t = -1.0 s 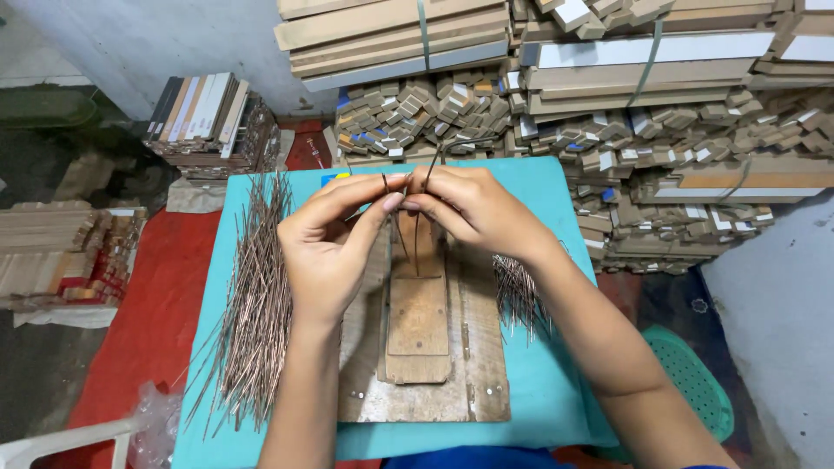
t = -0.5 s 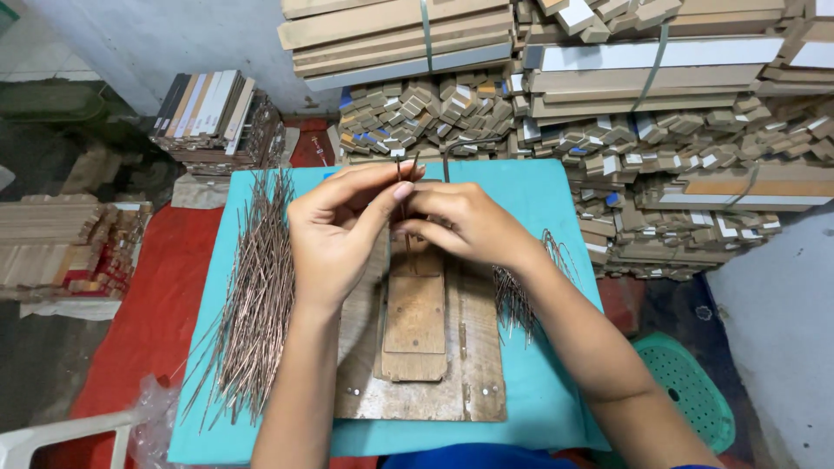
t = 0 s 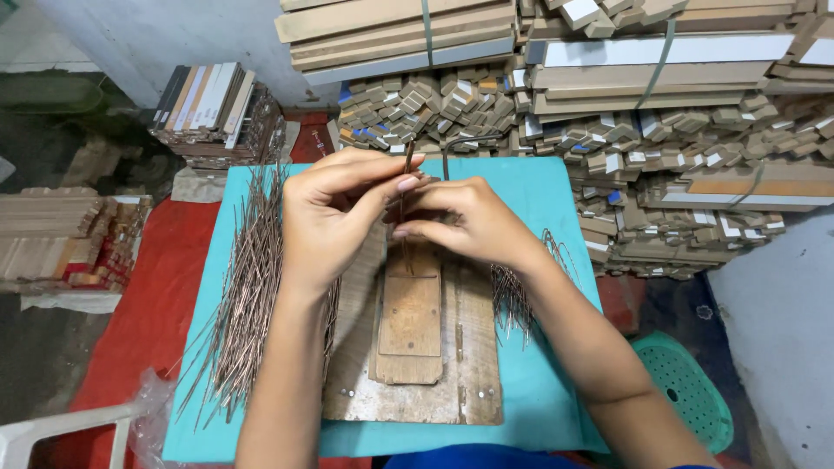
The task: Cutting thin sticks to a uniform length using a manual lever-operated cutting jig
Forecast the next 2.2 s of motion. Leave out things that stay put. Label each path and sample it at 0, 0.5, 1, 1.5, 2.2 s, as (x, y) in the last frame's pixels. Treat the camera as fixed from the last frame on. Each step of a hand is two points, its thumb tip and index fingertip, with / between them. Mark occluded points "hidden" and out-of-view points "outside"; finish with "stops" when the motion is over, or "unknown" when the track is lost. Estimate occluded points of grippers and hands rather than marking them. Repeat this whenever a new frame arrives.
thin copper-brown stick: (404, 206) (447, 94) (432, 126) (420, 161) (407, 174)
left hand: (412, 179)/(410, 160) (375, 175)/(387, 146) (380, 243)/(399, 224) (388, 256)/(405, 232) (406, 287)/(417, 248)
right hand: (402, 234)/(399, 219) (430, 125)/(436, 120) (426, 130)/(426, 128) (416, 159)/(418, 161) (407, 202)/(397, 199)

